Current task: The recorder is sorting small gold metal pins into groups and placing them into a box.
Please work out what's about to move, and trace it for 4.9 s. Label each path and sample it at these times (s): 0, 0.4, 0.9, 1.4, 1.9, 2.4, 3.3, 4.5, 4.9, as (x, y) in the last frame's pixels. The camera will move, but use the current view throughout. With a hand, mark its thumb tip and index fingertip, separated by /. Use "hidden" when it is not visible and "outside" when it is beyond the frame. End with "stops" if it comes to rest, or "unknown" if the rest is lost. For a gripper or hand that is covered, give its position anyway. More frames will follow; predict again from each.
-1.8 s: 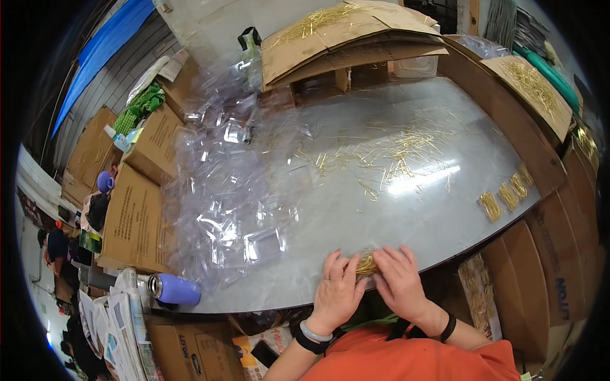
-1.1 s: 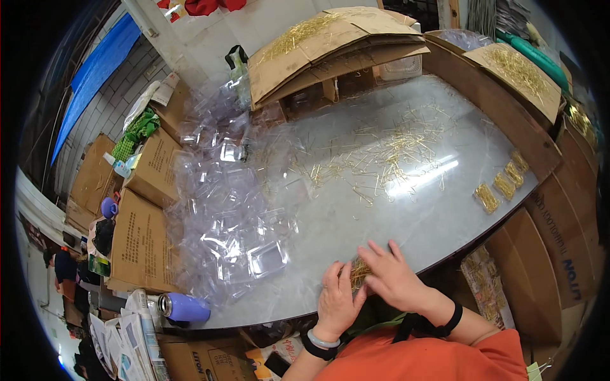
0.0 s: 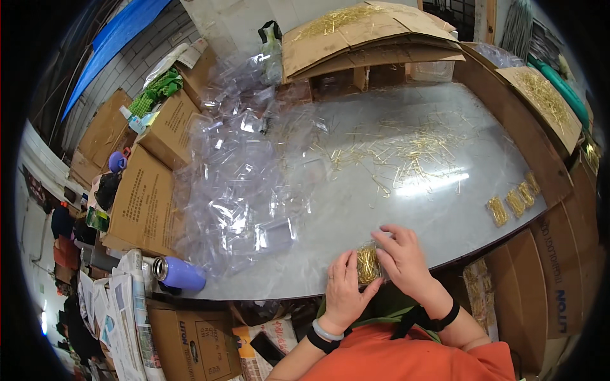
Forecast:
clear plastic pack of gold pins: (368, 265) (367, 267) (366, 266) (361, 259) (364, 263) (373, 256) (382, 252) stops
left hand: (378, 279)/(355, 252) (376, 281)/(358, 253) (373, 280)/(357, 253) (362, 275)/(344, 246) (333, 286)/(330, 244) (353, 273)/(341, 246) (379, 272)/(364, 245) (372, 269)/(370, 243) (373, 269)/(370, 244)
right hand: (382, 253)/(378, 237) (380, 262)/(376, 246) (376, 260)/(371, 245) (365, 282)/(367, 248) (361, 274)/(361, 243) (370, 264)/(375, 236) (391, 270)/(394, 229) (403, 261)/(408, 257) (401, 255)/(405, 248)

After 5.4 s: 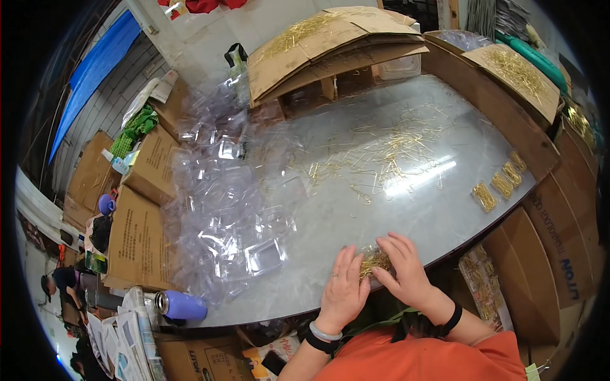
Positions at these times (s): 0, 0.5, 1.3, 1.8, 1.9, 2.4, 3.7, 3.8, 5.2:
clear plastic pack of gold pins: (375, 262) (376, 265) (364, 270) (368, 260) (370, 258) (377, 256) (379, 251) (379, 250) (468, 220)
left hand: (366, 277)/(360, 254) (370, 276)/(365, 252) (374, 290)/(343, 246) (344, 279)/(333, 246) (354, 278)/(345, 246) (375, 279)/(365, 251) (384, 281)/(363, 246) (385, 281)/(363, 246) (371, 279)/(351, 248)
right hand: (373, 270)/(379, 242) (392, 255)/(387, 250) (359, 272)/(365, 248) (366, 275)/(364, 248) (368, 275)/(365, 245) (377, 276)/(378, 237) (392, 235)/(390, 218) (392, 234)/(390, 217) (481, 219)/(478, 223)

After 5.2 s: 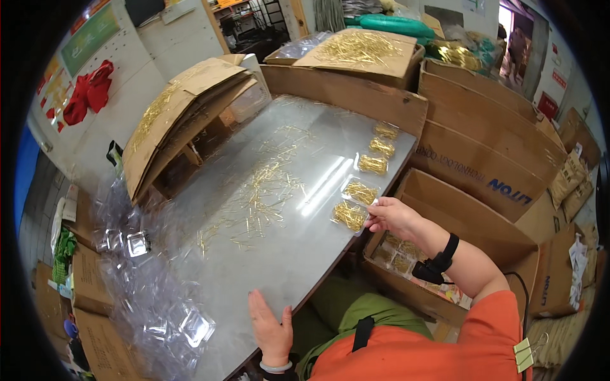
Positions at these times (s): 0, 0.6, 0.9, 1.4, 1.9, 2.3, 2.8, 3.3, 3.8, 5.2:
clear plastic pack of gold pins: (349, 216) (461, 252) (450, 296) (438, 309) (444, 303) (444, 303) (444, 303) (444, 303) (444, 303) hidden
clear plastic pack of gold pins: (360, 192) (468, 234) (456, 280) (445, 295) (450, 290) (450, 290) (450, 290) (450, 290) (450, 290) hidden
pair of clear packs of gold pins: (377, 156) (377, 156) (377, 156) (377, 156) (377, 156) (377, 156) (372, 156) (432, 202) (461, 268) hidden
left hand: (289, 308)/(255, 291) (262, 310)/(239, 296) (257, 308)/(235, 293) (250, 307)/(230, 293) (270, 307)/(245, 294) (280, 308)/(251, 295) (281, 307)/(252, 295) (269, 310)/(247, 298) (262, 307)/(241, 298) (370, 282)/(356, 251)
right hand: (367, 205)/(367, 210) (470, 250)/(471, 253) (459, 292)/(460, 294) (446, 307)/(446, 310) (439, 205)/(437, 209) (384, 158)/(384, 166) (378, 158)/(378, 166) (440, 206)/(442, 212) (465, 273)/(466, 277) (372, 155)/(363, 158)

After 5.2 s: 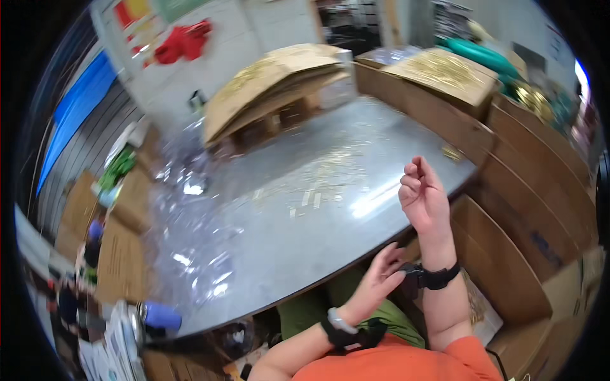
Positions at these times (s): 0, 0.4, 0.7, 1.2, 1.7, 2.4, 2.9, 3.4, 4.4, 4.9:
left hand: (390, 279)/(388, 249) (348, 267)/(370, 261) (328, 265)/(349, 258) (345, 300)/(348, 274) (338, 346)/(354, 337) (331, 335)/(338, 335) (345, 353)/(359, 344) (350, 353)/(365, 344) (354, 360)/(366, 349) (354, 359)/(366, 350)
right hand: (424, 165)/(416, 165) (276, 213)/(275, 202) (268, 205)/(269, 192) (263, 233)/(259, 221) (269, 369)/(260, 366) (251, 380)/(249, 379) outside outside outside outside

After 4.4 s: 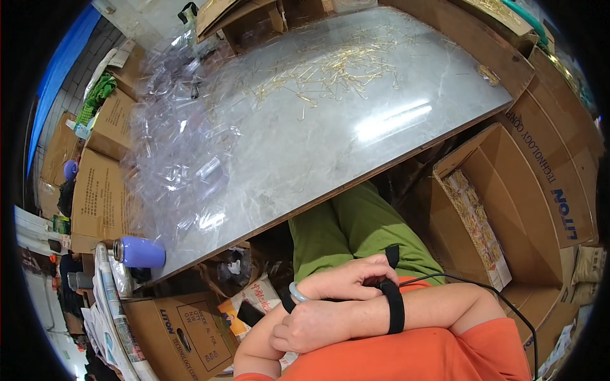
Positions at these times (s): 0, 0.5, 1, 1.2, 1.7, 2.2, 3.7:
left hand: (380, 298)/(396, 285) (381, 298)/(396, 287) (381, 293)/(392, 284) (378, 290)/(386, 284) (369, 284)/(381, 284) (378, 291)/(376, 284) (372, 251)/(369, 252)
right hand: (295, 343)/(291, 337) (290, 343)/(292, 339) (289, 343)/(293, 339) (290, 342)/(294, 338) (282, 342)/(285, 336) (302, 350)/(299, 339) (316, 319)/(314, 317)

